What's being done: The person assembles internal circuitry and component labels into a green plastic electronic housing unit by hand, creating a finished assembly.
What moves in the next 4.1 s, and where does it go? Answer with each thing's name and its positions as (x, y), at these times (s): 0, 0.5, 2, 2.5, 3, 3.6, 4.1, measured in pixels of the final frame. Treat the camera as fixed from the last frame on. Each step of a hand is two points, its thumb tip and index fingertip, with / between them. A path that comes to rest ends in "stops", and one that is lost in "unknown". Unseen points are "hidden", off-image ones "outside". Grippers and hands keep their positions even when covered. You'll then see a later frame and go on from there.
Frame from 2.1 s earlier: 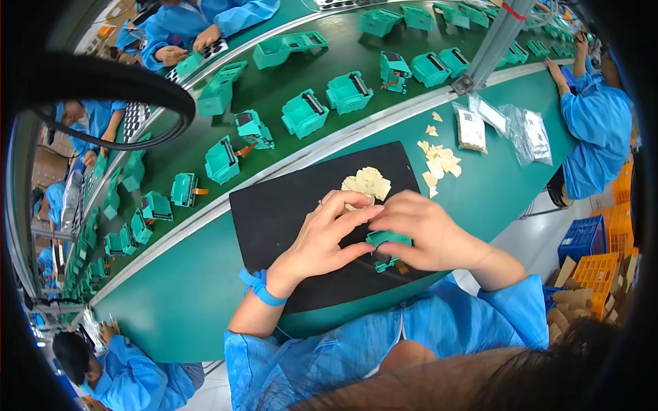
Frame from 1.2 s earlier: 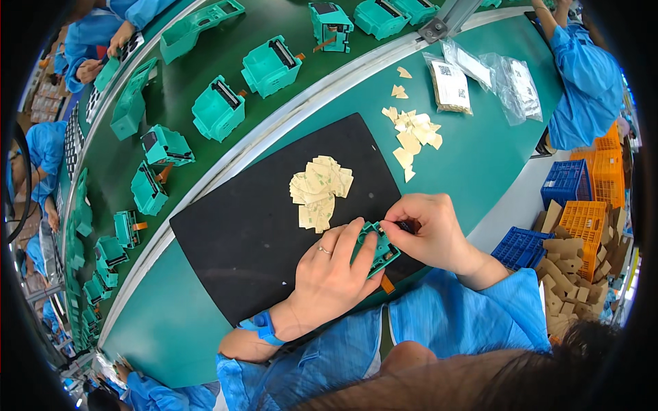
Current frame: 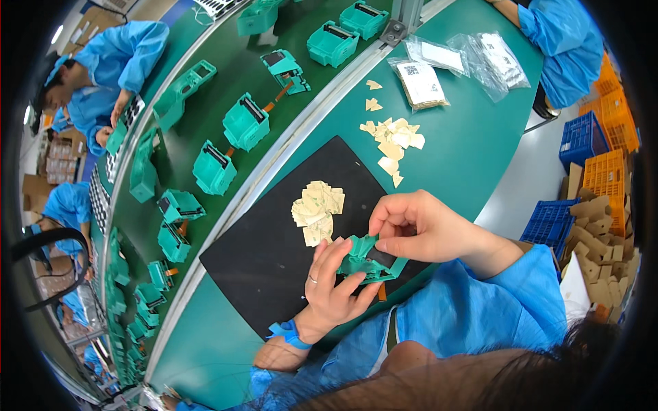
green plastic housing with ribbon cable: (370, 262) (371, 249) (373, 246) (378, 239) (381, 220) (383, 38) outside
small black adhesive circuit label: (380, 257) (384, 259) (377, 251) (381, 245) (382, 230) hidden hidden
left hand: (378, 277)/(363, 270) (367, 266)/(370, 273) (382, 264)/(360, 256) (386, 260)/(365, 251) (389, 246)/(372, 233) (393, 219)/(365, 195) (381, 216)/(379, 200)
right hand: (382, 247)/(377, 239) (392, 264)/(402, 253) (384, 242)/(392, 241) (388, 237)/(396, 233) (383, 253)/(365, 205) (404, 61)/(396, 28) outside

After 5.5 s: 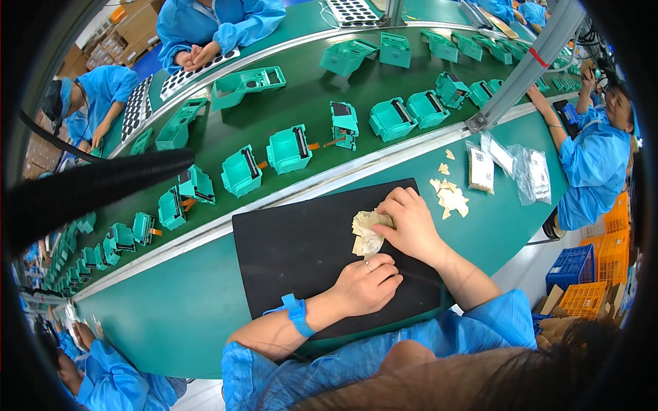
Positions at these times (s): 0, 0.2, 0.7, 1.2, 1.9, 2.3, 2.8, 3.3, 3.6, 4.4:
small black adhesive circuit label: hidden (380, 217) (371, 226) (370, 222) (377, 227) (379, 224) (383, 226) (391, 222) (401, 220) (409, 212)
left hand: (392, 283)/(399, 277) (384, 262)/(389, 256) (367, 234)/(368, 228) (358, 219)/(357, 216) (364, 221)/(359, 208) (373, 229)/(359, 204) (379, 231)/(382, 227) (385, 229)/(389, 223) (391, 228)/(393, 223) (399, 220)/(401, 215)
right hand: (378, 227)/(383, 213) (382, 225)/(387, 217) (380, 227)/(378, 225) (386, 220)/(384, 209) (386, 223)/(391, 211) (381, 233)/(385, 229) (395, 230)/(393, 223) (397, 231)/(400, 228) (432, 196)/(434, 197) (411, 220)/(417, 218)

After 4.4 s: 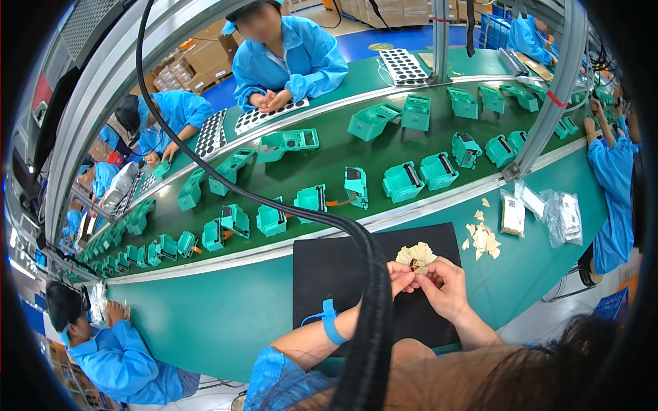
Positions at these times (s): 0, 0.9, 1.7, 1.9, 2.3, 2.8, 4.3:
green plastic housing with ribbon cable: hidden hidden hidden hidden hidden (561, 185) (452, 309)
small black adhesive circuit label: (417, 268) (422, 278) (423, 276) (422, 282) (427, 284) (426, 277) (460, 291)
left hand: (408, 276)/(410, 271) (415, 281)/(412, 280) (417, 285)/(414, 277) (419, 288)/(417, 280) (418, 291)/(419, 284) (421, 285)/(417, 283) (448, 324)/(448, 299)
right hand: (419, 276)/(425, 275) (436, 272)/(438, 271) (528, 182)/(532, 184) (549, 163)/(551, 154) (534, 155)/(537, 153) (561, 199)/(561, 193) (464, 292)/(468, 290)

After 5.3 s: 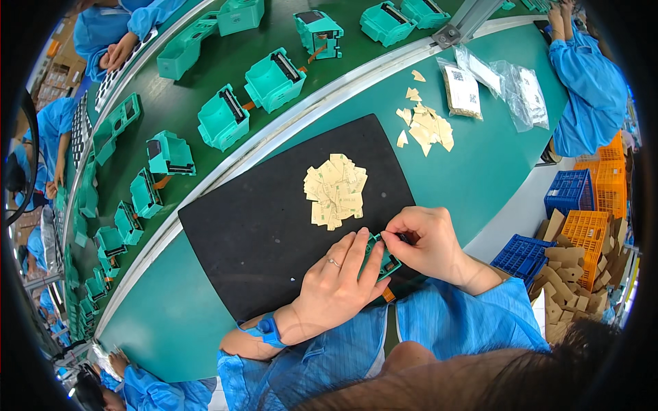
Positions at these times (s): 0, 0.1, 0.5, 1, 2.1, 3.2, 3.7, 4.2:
green plastic housing with ribbon cable: (379, 258) (380, 257) (379, 254) (385, 259) (387, 252) (399, 242) (383, 216) outside
small black adhesive circuit label: (381, 235) (382, 235) (379, 235) (391, 263) (396, 256) (384, 257) hidden hidden
left hand: (379, 275)/(375, 246) (379, 274)/(375, 245) (378, 272)/(372, 246) (381, 277)/(364, 268) (380, 277)/(371, 266) (385, 277)/(373, 263) (376, 235)/(365, 216) (386, 212)/(374, 181)
right hand: (388, 237)/(395, 234) (389, 236)/(394, 233) (385, 229)/(388, 230) (398, 253)/(394, 236) (407, 249)/(415, 240) (390, 238)/(388, 202) (381, 260)/(384, 198) (444, 0)/outside

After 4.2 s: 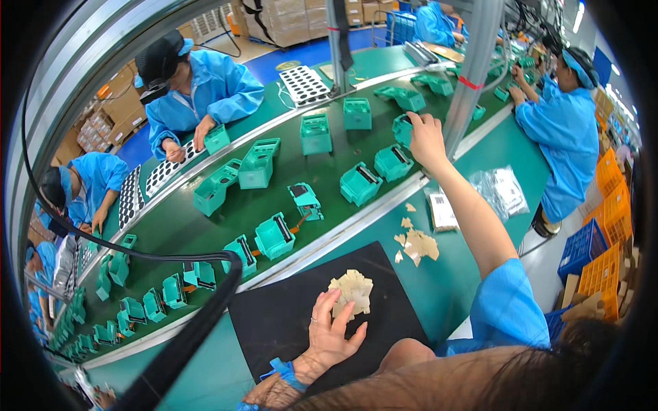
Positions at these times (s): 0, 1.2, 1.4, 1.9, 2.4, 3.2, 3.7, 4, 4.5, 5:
green plastic housing with ribbon cable: (405, 129) (407, 159) stops
left hand: (364, 325)/(350, 303) (382, 333)/(372, 312) (366, 314)/(360, 302) (369, 304)/(371, 299) (367, 295)/(367, 293) (366, 297)/(366, 292) (370, 296)/(371, 292) (368, 294)/(367, 292) (371, 294)/(371, 292) (373, 292)/(373, 288)
right hand: (414, 132)/(410, 113) (376, 298)/(376, 289) (376, 290)/(384, 290) (369, 302)/(373, 294) (375, 299)/(372, 295) (376, 297)/(379, 299) (385, 294)/(389, 298) (378, 293)/(383, 299) (381, 291)/(386, 298) (384, 288)/(389, 294)

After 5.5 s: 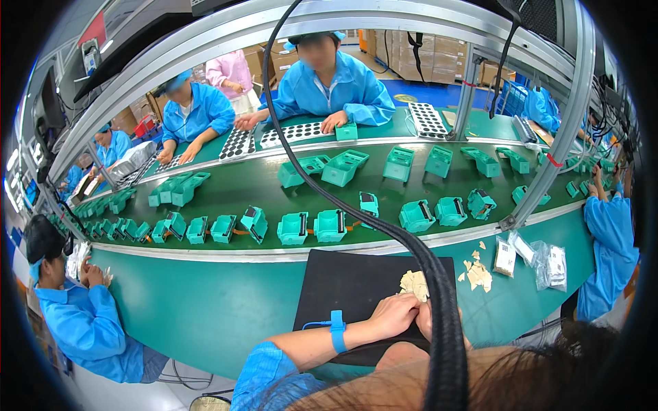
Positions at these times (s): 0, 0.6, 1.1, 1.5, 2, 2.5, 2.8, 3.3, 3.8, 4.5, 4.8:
right hand: (429, 310)/(431, 314) (480, 269)/(480, 272) (420, 305)/(423, 301) (424, 303)/(430, 305) (426, 308)/(431, 307) (424, 312)/(428, 311) (426, 311)/(431, 309) (427, 310)/(431, 310) (429, 308)/(433, 305) stops

